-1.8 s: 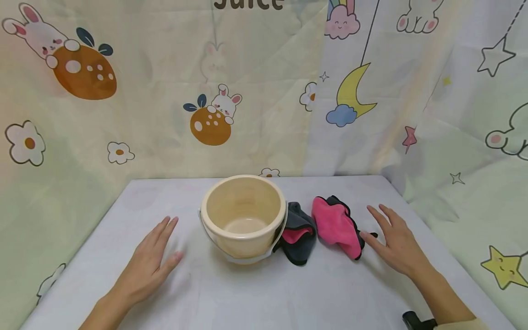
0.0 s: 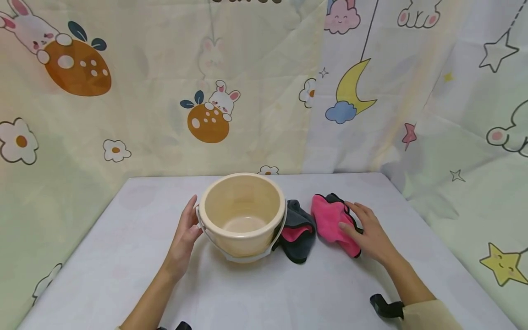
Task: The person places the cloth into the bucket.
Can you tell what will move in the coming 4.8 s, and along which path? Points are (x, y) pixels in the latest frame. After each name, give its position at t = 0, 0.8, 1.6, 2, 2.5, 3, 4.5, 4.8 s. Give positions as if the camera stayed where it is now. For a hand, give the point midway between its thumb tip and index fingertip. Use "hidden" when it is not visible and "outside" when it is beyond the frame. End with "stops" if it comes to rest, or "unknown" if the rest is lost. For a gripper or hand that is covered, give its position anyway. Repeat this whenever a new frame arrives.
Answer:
pink cloth with black trim: (335, 223) (334, 223) (334, 223) (338, 220) (342, 215) (342, 210) (311, 197) (301, 197)
right hand: (346, 215) (333, 215) (338, 217) (342, 214) (348, 208) (350, 204) (318, 191) (306, 191)

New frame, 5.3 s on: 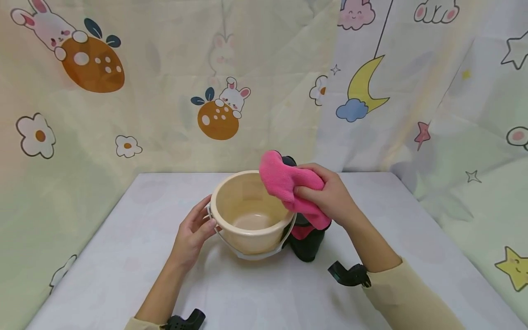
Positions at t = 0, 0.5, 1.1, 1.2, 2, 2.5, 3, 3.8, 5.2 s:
pink cloth with black trim: (292, 187) (275, 184) (263, 194) (262, 197) (248, 205) (247, 211) (247, 216) (251, 218) (251, 218)
right hand: (297, 181) (278, 179) (261, 189) (259, 192) (245, 199) (243, 206) (241, 214) (241, 206) (260, 179)

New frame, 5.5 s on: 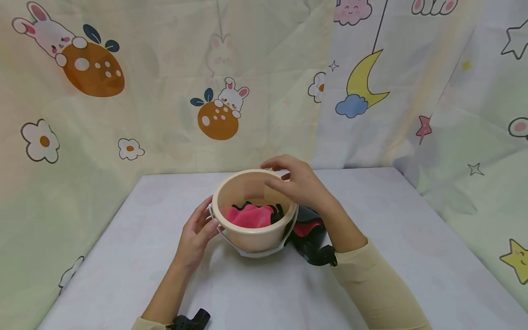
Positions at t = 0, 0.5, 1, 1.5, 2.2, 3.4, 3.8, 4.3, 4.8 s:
right hand: (265, 174) (276, 173) (284, 175) (290, 181) (299, 187) (299, 212) (300, 217) stops

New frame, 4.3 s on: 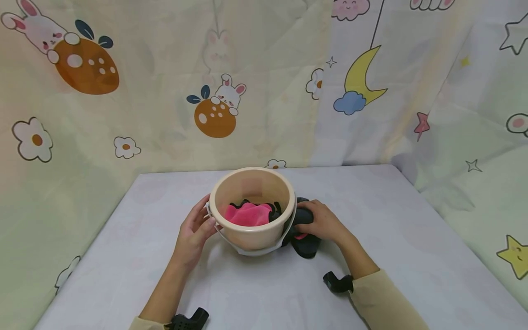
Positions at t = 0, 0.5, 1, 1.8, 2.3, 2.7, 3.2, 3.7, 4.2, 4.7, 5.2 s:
dark gray cloth with pink underside: (302, 226) (302, 226) (305, 224) (319, 212) (327, 202) (328, 190) (328, 176) (324, 166) (309, 163) (289, 161) (268, 177)
right hand: (298, 217) (300, 217) (303, 214) (322, 199) (332, 188) (335, 176) (337, 161) (334, 151) (318, 147) (297, 144) (275, 162)

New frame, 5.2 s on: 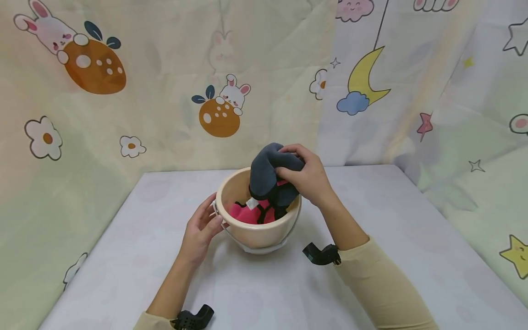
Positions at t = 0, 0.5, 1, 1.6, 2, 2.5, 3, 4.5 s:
dark gray cloth with pink underside: (273, 176) (266, 188) (259, 197) (256, 206) (254, 210) (253, 211) (253, 212) (261, 209)
right hand: (280, 161) (269, 174) (258, 185) (251, 200) (251, 208) (252, 210) (253, 209) (261, 178)

